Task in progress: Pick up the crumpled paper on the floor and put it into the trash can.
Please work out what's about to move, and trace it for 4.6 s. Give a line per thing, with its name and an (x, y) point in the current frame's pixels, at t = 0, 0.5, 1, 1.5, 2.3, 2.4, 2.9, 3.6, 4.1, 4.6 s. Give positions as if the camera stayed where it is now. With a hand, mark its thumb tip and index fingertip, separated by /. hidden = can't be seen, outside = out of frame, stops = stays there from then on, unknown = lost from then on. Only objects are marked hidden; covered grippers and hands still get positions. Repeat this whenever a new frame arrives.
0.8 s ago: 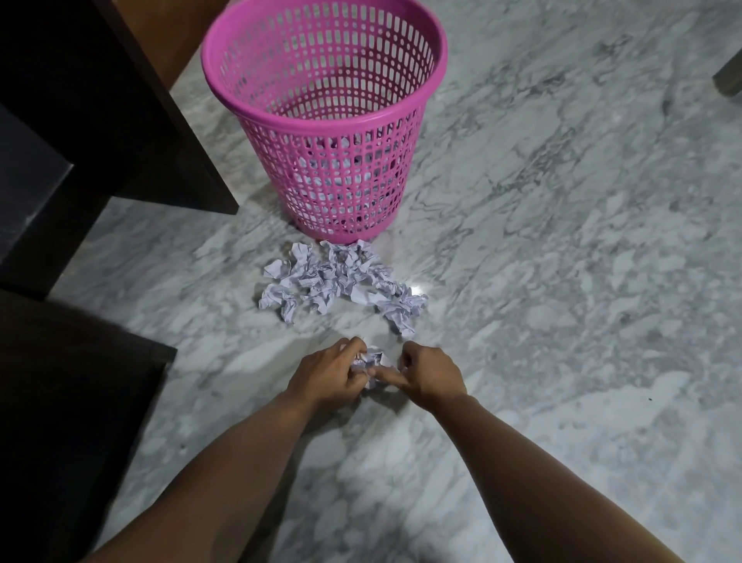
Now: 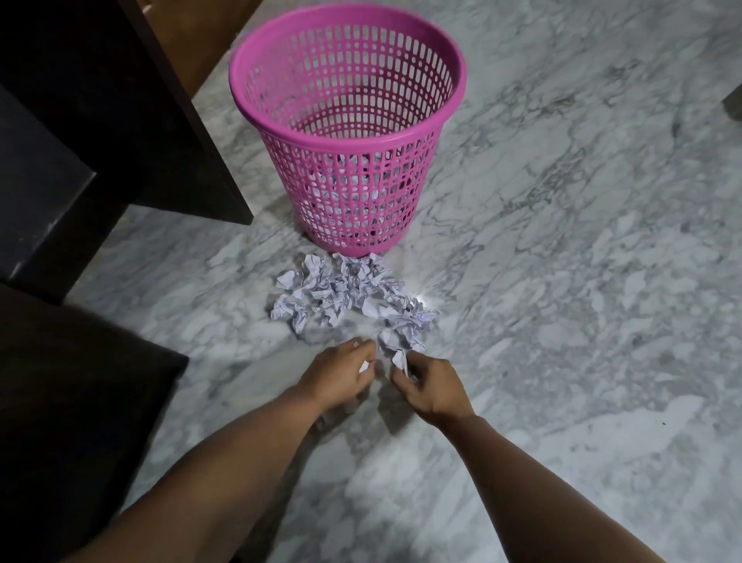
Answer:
crumpled white paper: (364, 366) (297, 13) hidden hidden hidden hidden hidden hidden hidden hidden
crumpled white paper: (400, 361) outside hidden hidden hidden hidden hidden hidden hidden hidden
handful of crumpled white paper: (291, 311) (291, 311) (291, 311) (305, 297) (358, 238) (352, 153) hidden hidden hidden hidden
handful of crumpled white paper: (412, 322) (412, 322) (412, 322) (387, 313) (405, 234) (393, 146) hidden hidden hidden hidden
handful of crumpled white paper: (359, 279) (359, 279) (359, 279) (359, 279) (359, 279) (359, 279) (359, 279) (362, 269) (359, 310) (405, 255)
bunch of crumpled white paper: hidden hidden hidden hidden hidden hidden (313, 309) (333, 294) (347, 347) (315, 362)
left hand: (376, 362)/(370, 359) outside/(316, 15) (329, 91)/(334, 71) (320, 336)/(318, 310) (344, 240)/(342, 247) (330, 155)/(332, 168) (330, 59)/(342, 48) (348, 300)/(318, 244) (340, 324)/(340, 319) (337, 286)/(337, 291)
right hand: (392, 364)/(415, 382) (386, 9)/(404, 59) (431, 37)/(432, 11) (381, 342)/(388, 320) (433, 220)/(423, 238) (439, 114)/(426, 143) (405, 17)/(406, 24) (363, 274)/(382, 254) (349, 312)/(362, 312) (403, 260)/(419, 278)

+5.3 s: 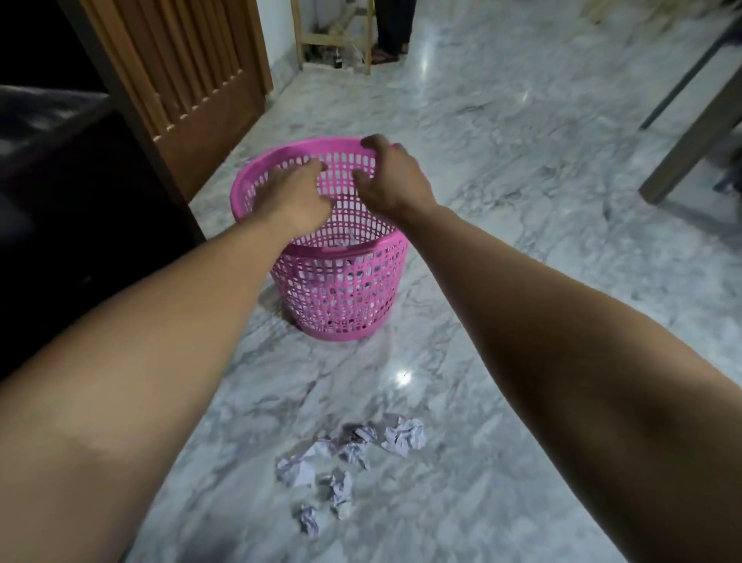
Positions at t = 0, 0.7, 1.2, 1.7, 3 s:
bunch of crumpled white paper: (307, 462) (330, 476) (326, 465) (355, 514) (285, 118)
crumpled white paper ball: (403, 435) (356, 464) (388, 466) hidden (364, 135)
small crumpled paper scraps: (323, 511) (336, 510) (348, 534) (357, 531) hidden
left hand: (324, 197)/(320, 167) (345, 530)/(334, 461) (305, 478)/(321, 467) (377, 557)/(347, 505) (296, 100)/(276, 112)
right hand: (354, 170)/(365, 146) (347, 478)/(353, 431) (385, 450)/(387, 449) (361, 502)/(363, 494) (357, 138)/(349, 132)

